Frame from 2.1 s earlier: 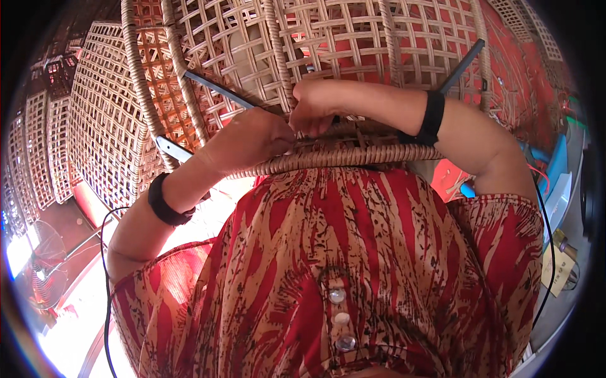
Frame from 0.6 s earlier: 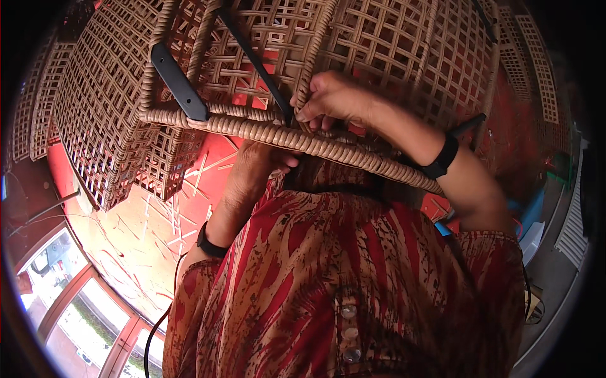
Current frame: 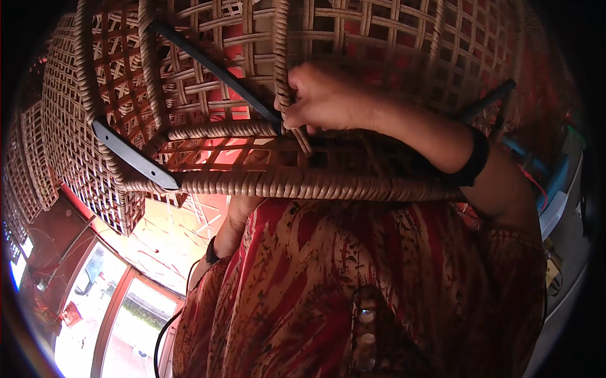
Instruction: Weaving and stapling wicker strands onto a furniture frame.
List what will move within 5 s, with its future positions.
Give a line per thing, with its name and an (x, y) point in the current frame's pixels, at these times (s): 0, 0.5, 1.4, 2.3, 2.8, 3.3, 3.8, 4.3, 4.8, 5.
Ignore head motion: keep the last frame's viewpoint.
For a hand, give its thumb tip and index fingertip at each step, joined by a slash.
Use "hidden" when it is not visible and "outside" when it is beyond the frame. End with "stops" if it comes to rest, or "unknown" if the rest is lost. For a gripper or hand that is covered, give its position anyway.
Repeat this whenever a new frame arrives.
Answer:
woven wicker furniture frame: (289, 80) (291, 82) (301, 79) (299, 84) (300, 83) (298, 83) (299, 82) (294, 75) stops
thin tan wicker strand: (298, 135) (308, 140) (294, 116) (296, 126) (290, 126) (290, 126) (291, 128) (284, 128) stops
left hand: (280, 175)/(275, 152) (287, 173)/(282, 152) (298, 169)/(295, 150) (297, 171)/(295, 155) (298, 169)/(295, 153) (297, 168)/(295, 153) (295, 167)/(293, 154) (260, 199)/(263, 191) (290, 176)/(291, 167) (286, 169)/(286, 159)
right hand: (291, 122)/(293, 112) (293, 131)/(288, 115) (294, 125)/(301, 123) (301, 144)/(310, 132) (298, 138)/(305, 131) (296, 135)/(305, 130) (302, 141)/(311, 133) (301, 136)/(307, 130) (299, 141)/(303, 133) (299, 140)/(302, 132)

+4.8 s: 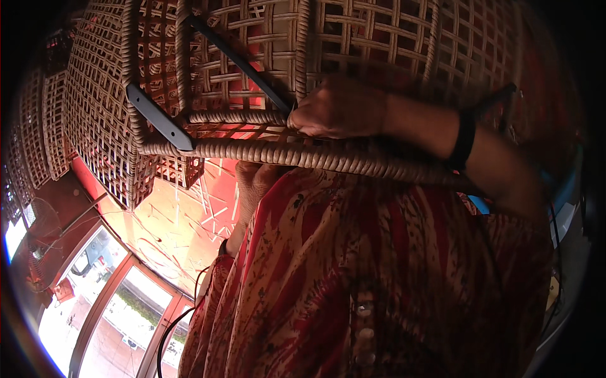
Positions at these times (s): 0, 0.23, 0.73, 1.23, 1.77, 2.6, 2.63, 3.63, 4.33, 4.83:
woven wicker furniture frame: (308, 66) (307, 66) (306, 66) (305, 68) (309, 63) (267, 37) (261, 37) (265, 34) (267, 37) (271, 30)
thin tan wicker strand: (292, 118) (291, 117) (294, 118) (296, 118) (296, 117) (261, 107) (258, 107) (274, 110) (275, 114) (281, 110)
left hand: (295, 164)/(296, 157) (292, 157)/(292, 148) (293, 139)/(292, 130) (301, 139)/(292, 130) (299, 136)/(289, 127) (261, 118)/(264, 112) (256, 119)/(260, 114) (278, 117)/(280, 104) (280, 117)/(260, 96) (283, 116)/(263, 95)
right hand: (306, 129)/(309, 121) (306, 128)/(310, 120) (309, 133)/(304, 124) (316, 133)/(317, 125) (288, 90)/(289, 89) (267, 90)/(268, 76) (267, 91)/(265, 77) (271, 108)/(266, 86) (246, 115)/(255, 94) (270, 105)/(262, 92)

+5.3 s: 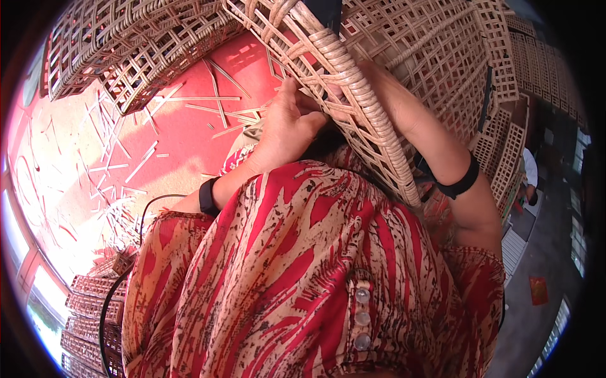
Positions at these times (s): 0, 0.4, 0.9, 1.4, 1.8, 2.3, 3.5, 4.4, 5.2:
woven wicker furniture frame: (388, 61) (383, 60) (386, 62) (390, 64) (389, 63) (391, 64) (388, 64) (387, 61) (370, 70)
thin tan wicker strand: (328, 112) (326, 109) (325, 110) (330, 110) (328, 108) (330, 108) (330, 109) (321, 109) (310, 109)
left hand: (321, 117)/(317, 90) (323, 114)/(324, 95) (321, 113)/(321, 105) (327, 115)/(319, 108) (326, 112)/(317, 105) (327, 112)/(315, 107) (325, 112)/(315, 110) (318, 110)/(322, 110) (307, 118)/(310, 121)
right hand: (331, 102)/(336, 89) (334, 107)/(341, 88) (334, 107)/(339, 90) (337, 100)/(343, 88) (339, 89)/(342, 80) (337, 85)/(334, 72) (338, 101)/(346, 91) (330, 92)/(332, 93) (345, 97)/(346, 90)

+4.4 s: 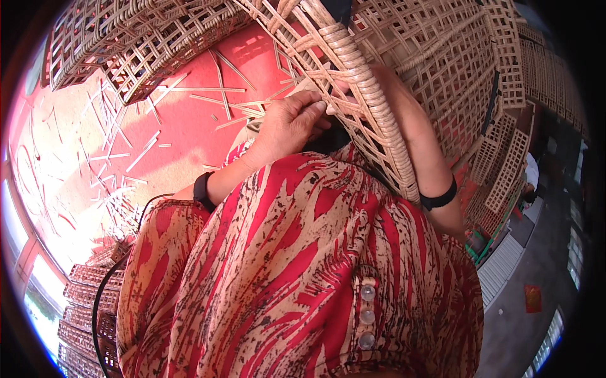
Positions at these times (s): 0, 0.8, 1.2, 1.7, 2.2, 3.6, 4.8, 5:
woven wicker furniture frame: (398, 61) (379, 70) (399, 93) (389, 99) (401, 80) (467, 152) (471, 222) (468, 223)
thin tan wicker strand: (329, 106) (318, 105) (369, 107) hidden hidden hidden hidden hidden
left hand: (325, 107)/(329, 106) (314, 114)/(316, 118) unknown
right hand: (339, 90)/(340, 90) (353, 95)/(355, 89) (391, 90)/(387, 80) (400, 100)/(389, 107) (388, 93)/(376, 101) (430, 157)/(437, 156) (500, 231)/(504, 227) (505, 256)/(510, 254)

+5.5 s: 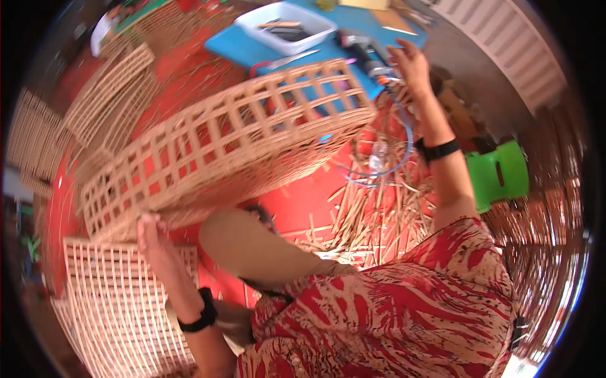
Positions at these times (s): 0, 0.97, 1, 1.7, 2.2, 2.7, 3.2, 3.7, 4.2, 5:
woven wicker furniture frame: (232, 151) (181, 192) (183, 193) (174, 199) (172, 201) (174, 204) (173, 207) (175, 209) (171, 210) (168, 211)
gray pneumatic staple gun: (365, 55) (401, 55) (401, 58) (201, 232) (198, 237) (202, 243) (210, 246) (207, 242) (207, 256) (198, 259)
left hand: (148, 217)/(154, 222) (162, 218)/(173, 218) (163, 217)/(174, 216) (186, 211)/(197, 210) (190, 214)/(205, 211) (196, 214)/(210, 214) (195, 213)/(211, 214) (197, 217)/(214, 219) stops
right hand: (390, 48)/(395, 42) (424, 71)/(423, 43) (438, 81)/(435, 45) (244, 243)/(240, 226) (237, 247)/(239, 235) (248, 247)/(247, 234) (251, 254)/(247, 225) (249, 244)/(245, 219) (257, 257)/(252, 230) (247, 258)/(248, 234)

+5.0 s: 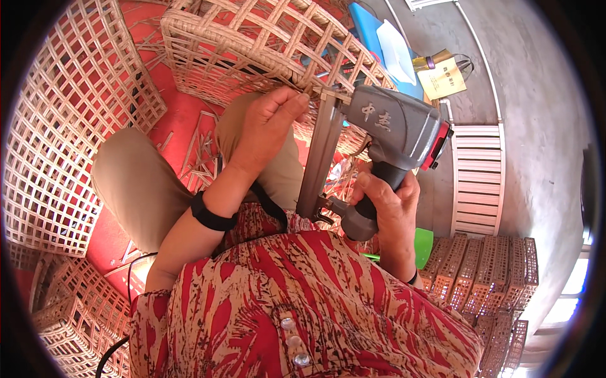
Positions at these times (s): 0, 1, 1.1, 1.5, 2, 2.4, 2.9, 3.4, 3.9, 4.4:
woven wicker furniture frame: (275, 59) (271, 60) (271, 61) (271, 58) (272, 59) (274, 61) (283, 62) (315, 70) (319, 74) (318, 74)
gray pneumatic staple gun: (377, 149) (376, 140) (378, 141) (379, 153) (380, 145) (379, 135) (367, 127) (361, 119) (356, 136) (352, 137)
left hand: (305, 99)/(304, 112) (301, 104)/(299, 116) (302, 104)/(304, 115) (303, 103)/(304, 115) (305, 103)/(302, 118) (303, 102)/(299, 117) (288, 91)/(278, 102) (286, 84)/(303, 69) (278, 84)/(287, 70) (279, 85)/(290, 63)
right hand: (362, 178)/(366, 161) (358, 169)/(363, 156) (362, 174)/(366, 155) (361, 188)/(367, 165) (370, 175)/(371, 159) (366, 159)/(370, 150) (358, 145)/(360, 142) (353, 143)/(353, 139) (344, 168)/(345, 157) (342, 170)/(341, 161)

